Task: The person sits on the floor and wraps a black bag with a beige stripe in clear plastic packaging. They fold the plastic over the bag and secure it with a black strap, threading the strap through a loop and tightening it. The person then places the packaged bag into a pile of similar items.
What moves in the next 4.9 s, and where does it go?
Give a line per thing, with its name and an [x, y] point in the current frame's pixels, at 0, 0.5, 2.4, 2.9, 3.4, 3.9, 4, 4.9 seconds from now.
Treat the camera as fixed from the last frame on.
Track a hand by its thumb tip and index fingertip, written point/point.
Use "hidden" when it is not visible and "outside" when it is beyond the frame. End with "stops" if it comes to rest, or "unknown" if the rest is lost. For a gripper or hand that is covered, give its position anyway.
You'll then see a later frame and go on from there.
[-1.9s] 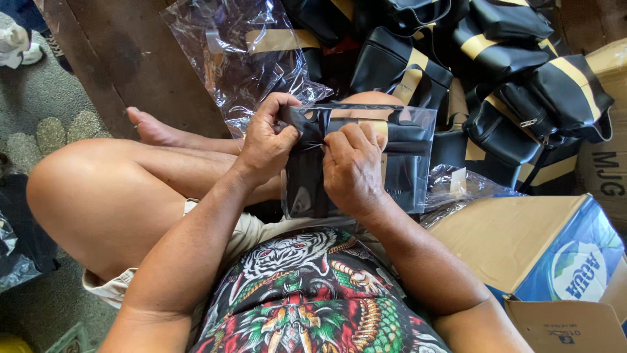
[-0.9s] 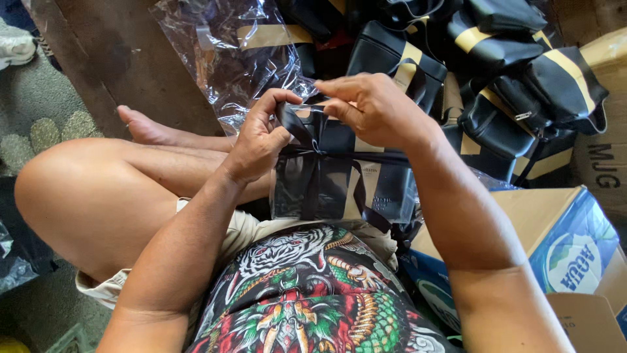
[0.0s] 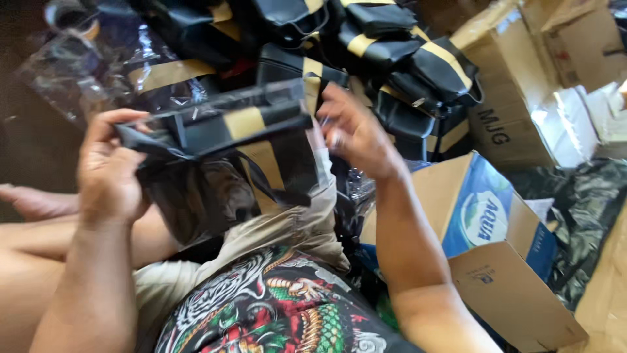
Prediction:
black bag in clear box with tied ribbon: [230, 162] [285, 61] hidden hidden hidden [523, 50] stops
black bag with beige stripe in clear box: hidden hidden hidden hidden hidden outside [306, 18] [288, 177]
left hand: [148, 150]/[140, 119] [143, 74]/[90, 27] [256, 148]/[250, 138] [253, 160]/[248, 145] [258, 144]/[252, 135] [259, 136]/[253, 129] [242, 112]/[235, 108] [242, 161]/[223, 132]
right hand: [327, 136]/[315, 92] [363, 89]/[369, 65] outside unknown

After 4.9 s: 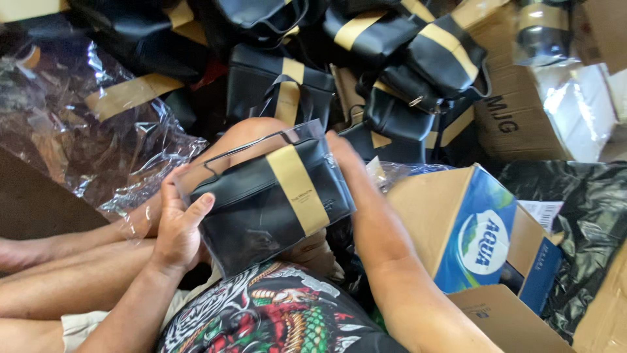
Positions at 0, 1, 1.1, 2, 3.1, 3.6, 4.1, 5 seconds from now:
black bag with beige stripe in clear box: [269, 198] [292, 223] [292, 223] [292, 223] [293, 200] [290, 197] [298, 168] [294, 226]
black satin ribbon: hidden [245, 220] [261, 205] [178, 282] [267, 210] [258, 205] [236, 210] [214, 209]
left hand: [212, 198]/[189, 164] [286, 220]/[272, 188] [263, 211]/[262, 195] [118, 264]/[121, 276] [256, 170]/[252, 158] [246, 165]/[213, 183] [193, 156]/[199, 144] [189, 202]/[196, 176]
right hand: [314, 144]/[320, 144] [263, 203]/[274, 212] [299, 192]/[324, 207] [281, 210]/[250, 144] [302, 274]/[301, 279] [298, 270]/[297, 267] [290, 281]/[285, 281] [266, 57]/[245, 59]

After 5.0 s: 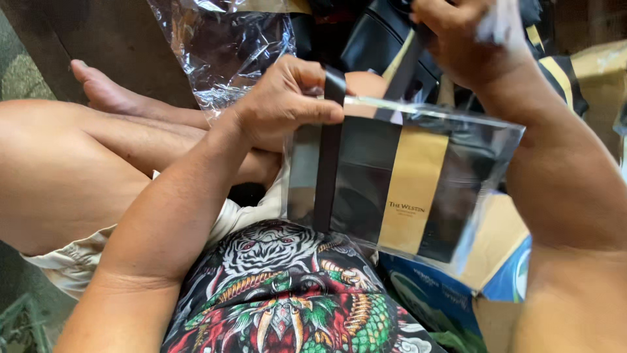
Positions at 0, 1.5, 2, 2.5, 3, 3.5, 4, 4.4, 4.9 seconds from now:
black bag with beige stripe in clear box: [397, 181] [367, 169] [371, 165] [373, 169] [367, 173] [366, 172] [366, 168] [365, 169] [367, 161]
black satin ribbon: [330, 137] [349, 99] [348, 93] [348, 116] [336, 100] [362, 101] [375, 102] [363, 96] [367, 79]
left hand: [343, 116]/[352, 97] [358, 126]/[326, 118] [347, 124]/[318, 123] [348, 130]/[320, 127] [346, 124]/[330, 119] [351, 117]/[354, 73] [342, 105]/[335, 79] [365, 154]/[355, 74] [350, 146]/[340, 66]

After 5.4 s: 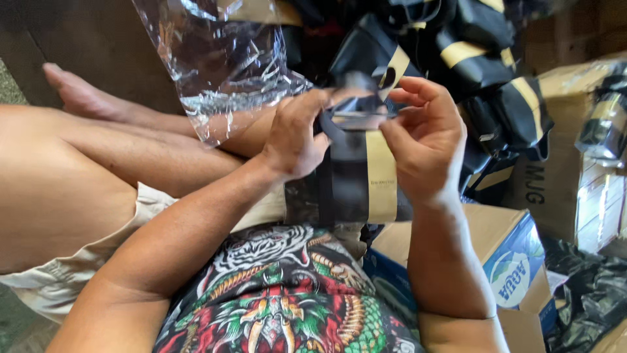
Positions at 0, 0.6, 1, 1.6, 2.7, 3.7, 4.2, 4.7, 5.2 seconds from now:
black bag with beige stripe in clear box: [358, 172] [355, 174] [355, 172] [355, 169] [356, 168] [363, 149] [365, 155] stops
black satin ribbon: [338, 110] [335, 111] [327, 107] [331, 103] [331, 111] [319, 144] [326, 147] [331, 133] [329, 139]
left hand: [344, 132]/[329, 111] [328, 136]/[327, 116] [335, 139]/[315, 116] [339, 168]/[326, 154] [346, 183]/[336, 167] [343, 153]/[318, 105] [349, 157]/[344, 150] [342, 154]/[331, 148] [338, 146]/[328, 145]
right hand: [382, 126]/[400, 97] [358, 102]/[352, 103] [359, 74]/[357, 85] [377, 33]/[366, 45] outside/[386, 29] [347, 212]/[325, 193] [365, 212]/[333, 206] [348, 140]/[349, 130] [342, 160]/[334, 131]

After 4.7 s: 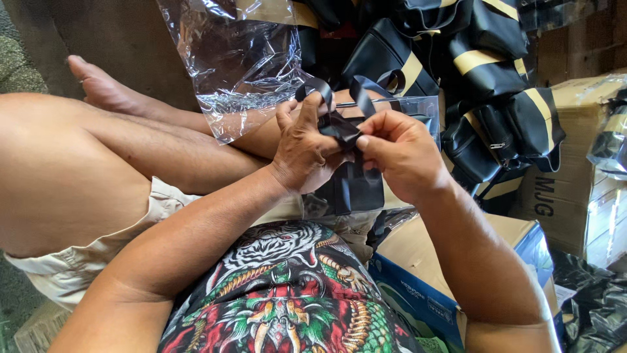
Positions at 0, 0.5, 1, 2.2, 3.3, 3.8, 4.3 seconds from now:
black satin ribbon: [343, 132] [342, 139] [333, 141] [330, 136] [344, 149] [338, 146] [336, 142]
left hand: [353, 155]/[342, 148] [349, 146]/[339, 144] [343, 153]/[335, 146] [352, 146]/[344, 143] [350, 146]/[338, 142] [344, 148]/[333, 147] [338, 163]/[333, 142]
right hand: [359, 140]/[361, 131] [354, 159]/[347, 130] [346, 155]/[340, 135] [359, 140]/[358, 112] [370, 200]/[373, 176] [354, 144]/[354, 136] [341, 155]/[341, 157]

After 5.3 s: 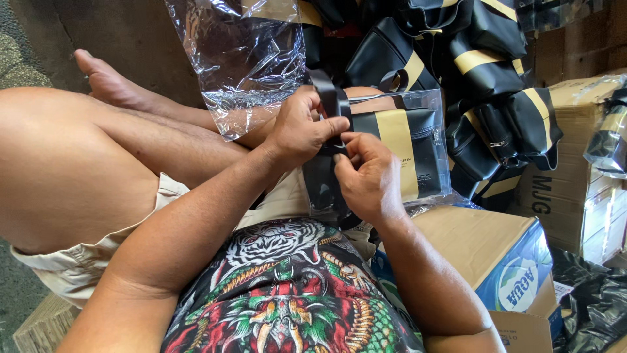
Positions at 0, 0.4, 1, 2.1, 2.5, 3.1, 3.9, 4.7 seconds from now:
black satin ribbon: [335, 123] [338, 133] [335, 124] [342, 106] [344, 110] [343, 123] [344, 123] [347, 130]
left hand: [350, 120]/[336, 119] [337, 108]/[329, 110] [347, 113]/[347, 113] [354, 114]/[352, 124] [348, 126]/[339, 99] [336, 121]/[332, 119] [338, 132]/[328, 130] [347, 130]/[328, 133]
right hand: [342, 157]/[346, 162] [351, 172]/[351, 174] [330, 162]/[332, 153] [350, 156]/[336, 142] [352, 154]/[340, 139] [342, 159]/[337, 146] [345, 168]/[341, 170] [354, 177]/[350, 178]

